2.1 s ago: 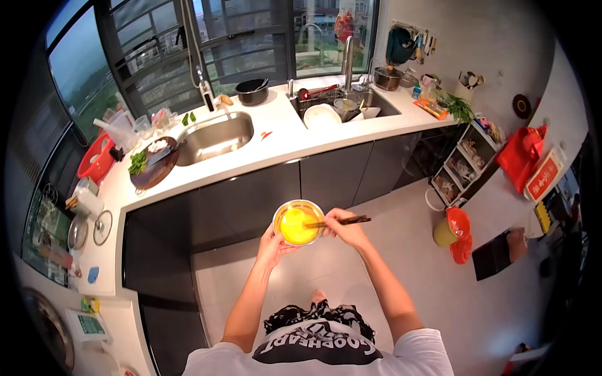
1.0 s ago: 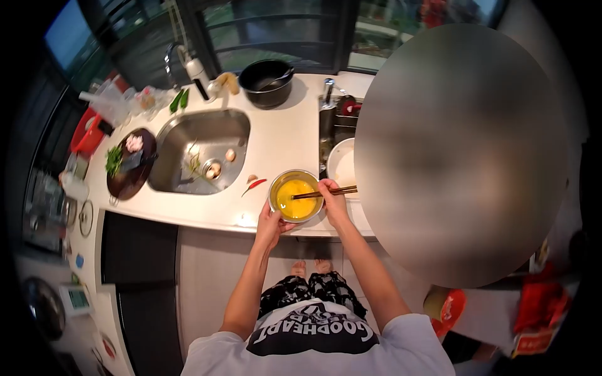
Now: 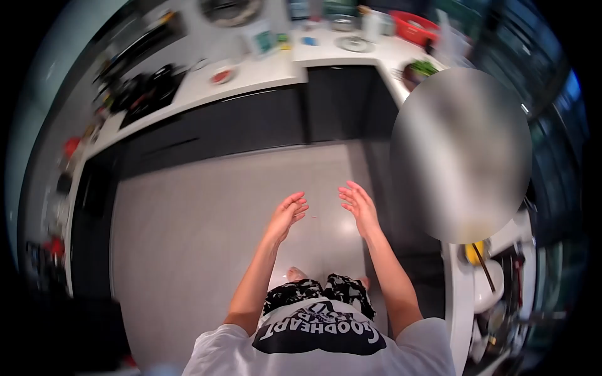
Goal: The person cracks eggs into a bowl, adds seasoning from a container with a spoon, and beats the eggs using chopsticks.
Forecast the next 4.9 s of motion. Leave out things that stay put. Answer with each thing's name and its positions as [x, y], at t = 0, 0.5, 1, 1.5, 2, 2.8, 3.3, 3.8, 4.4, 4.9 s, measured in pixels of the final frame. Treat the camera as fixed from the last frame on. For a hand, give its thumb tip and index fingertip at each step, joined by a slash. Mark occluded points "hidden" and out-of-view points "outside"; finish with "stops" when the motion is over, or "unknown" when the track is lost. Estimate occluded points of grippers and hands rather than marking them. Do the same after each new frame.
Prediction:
dark pull-out dish drawer: [165, 157] [165, 157] [165, 157] [165, 157] [164, 152] [151, 156] [139, 155] [139, 155] [145, 157] [153, 159]
white deep round plate: hidden hidden hidden hidden hidden [127, 139] [127, 139] [140, 149] [121, 140] [131, 153]
left hand: [298, 202]/[302, 194] [164, 211]/[167, 204] [131, 182]/[134, 178] [129, 167]/[132, 165] [141, 168]/[143, 167] [145, 168]/[149, 168] [153, 169]/[155, 171] [155, 168]/[157, 170] [156, 161]/[157, 163] [159, 159]/[161, 159]
right hand: [355, 189]/[347, 183] [194, 171]/[194, 170] [151, 149]/[153, 150] [152, 144]/[154, 146] [177, 144]/[175, 144] [171, 159]/[172, 158] [164, 163]/[165, 165] [168, 159]/[171, 160] [153, 153]/[155, 151] [153, 159]/[153, 157]

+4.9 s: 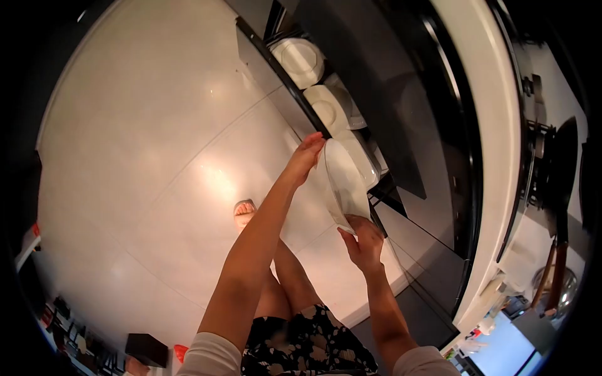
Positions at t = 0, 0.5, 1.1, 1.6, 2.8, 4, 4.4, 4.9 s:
dark pull-out dish drawer: [315, 127] [315, 149] [294, 152] stops
white deep round plate: [343, 185] [307, 215] [284, 215] [217, 193] [222, 166] [313, 74] [318, 82] [320, 79]
white plate with patterned rim: [378, 145] [378, 145] [378, 145] [378, 145] [389, 127] [387, 134] [388, 137] [384, 140]
left hand: [323, 141]/[324, 135] [310, 149]/[317, 147] [245, 172]/[280, 176] [195, 200]/[209, 191] [189, 159]/[201, 147] [296, 64]/[295, 63] [304, 64]/[303, 64] [305, 62]/[303, 63]
right hand: [343, 228]/[348, 221] [324, 250]/[327, 245] [297, 254]/[292, 252] [383, 157]/[378, 155] [393, 144]/[393, 142] [395, 143]/[392, 140] [391, 146]/[390, 143] [382, 146]/[379, 141]

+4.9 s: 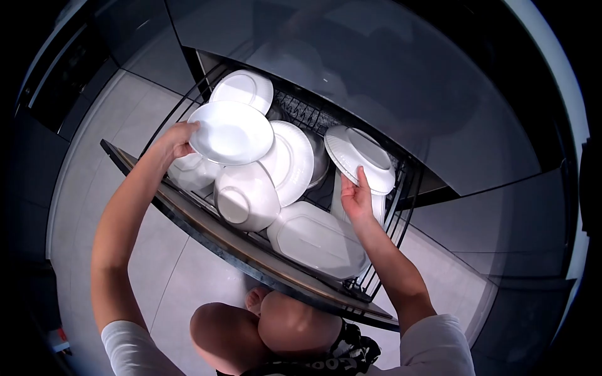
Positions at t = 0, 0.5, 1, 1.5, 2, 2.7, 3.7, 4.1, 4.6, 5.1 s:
white plate with patterned rim: [360, 160] [367, 180] [362, 192] [355, 210] [330, 226] [330, 225] [363, 205] [363, 205] hidden hidden
right hand: [361, 168]/[355, 165] [370, 200]/[363, 195] [363, 221]/[356, 216] [361, 252]/[357, 239] [344, 271]/[335, 266] [346, 266]/[340, 275] unknown

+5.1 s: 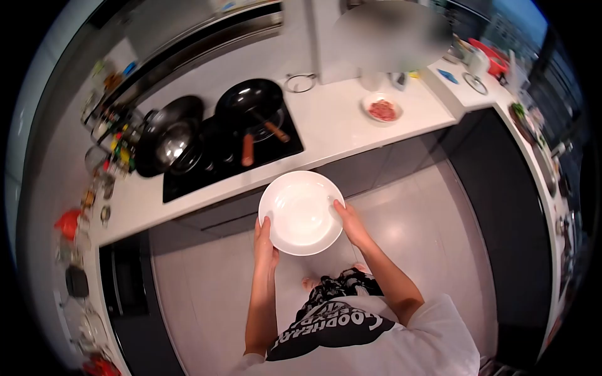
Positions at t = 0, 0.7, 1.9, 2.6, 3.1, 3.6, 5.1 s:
white deep round plate: [302, 212] [514, 233] [571, 272] hidden [571, 270] [570, 274] hidden
left hand: [266, 217]/[268, 210] [512, 214]/[508, 215] [575, 257]/[574, 260] [576, 258]/[574, 260] [573, 258]/[571, 260] [572, 263]/[570, 265] unknown
right hand: [336, 200]/[327, 201] [527, 246]/[520, 243] unknown

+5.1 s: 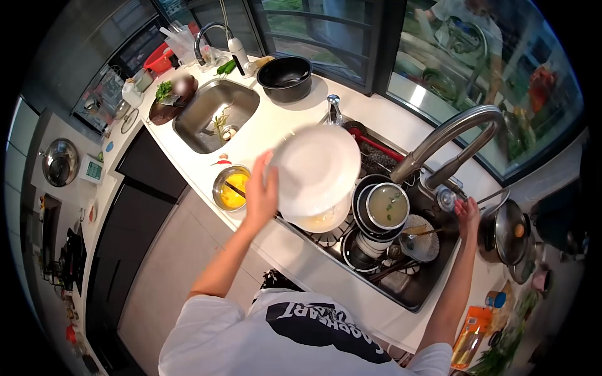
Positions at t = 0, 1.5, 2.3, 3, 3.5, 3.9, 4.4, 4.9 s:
steel bowl of beaten eggs: [233, 189] [233, 189] [276, 196] [371, 236] [419, 244] [426, 236] [431, 233] [432, 233]
pair of dark wooden chopsticks: [236, 190] [253, 190] [308, 224] [409, 271] [451, 261] [453, 223] stops
white deep round plate: [313, 170] [262, 132] stops
small metal tap handle: [465, 202] [473, 206] [473, 206] [473, 206] [473, 206] [466, 207] [471, 210] [474, 212]
left hand: [272, 169]/[269, 150] [223, 152]/[224, 154] [252, 206]/[258, 187] [348, 239]/[361, 219] [401, 251]/[410, 231] [415, 245]/[418, 227] [420, 241]/[423, 223] [420, 240]/[425, 223]
right hand: [472, 198]/[466, 196] [250, 192]/[250, 191] [317, 219]/[312, 219] [428, 276]/[419, 272] [473, 258]/[464, 257] [471, 211]/[466, 211] [474, 216]/[468, 217] [475, 215]/[466, 213]

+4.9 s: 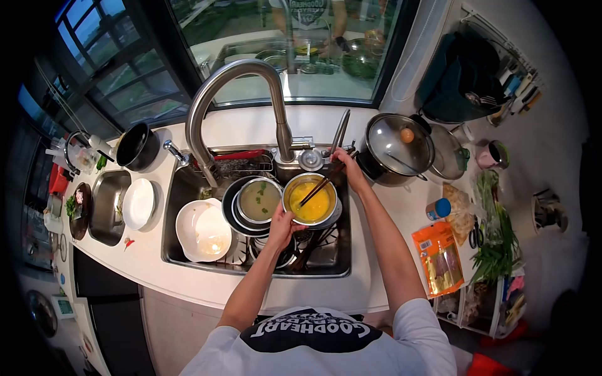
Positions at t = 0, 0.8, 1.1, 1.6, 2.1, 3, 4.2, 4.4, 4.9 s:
steel bowl of beaten eggs: [309, 199] [319, 190] stops
pair of dark wooden chopsticks: [326, 180] [364, 199] [361, 208] [369, 200] [365, 205] [365, 209] [370, 194] stops
left hand: [295, 214]/[292, 196] [303, 202]/[301, 181] [301, 203]/[300, 182] [301, 203]/[298, 181] [304, 203]/[301, 182] stops
right hand: [340, 155]/[330, 160] [376, 195]/[369, 195] [373, 200]/[365, 203] [380, 195]/[370, 197] [380, 197]/[371, 200] [382, 198]/[373, 200] [387, 193]/[377, 195] [388, 191]/[379, 191] [382, 191]/[374, 192]

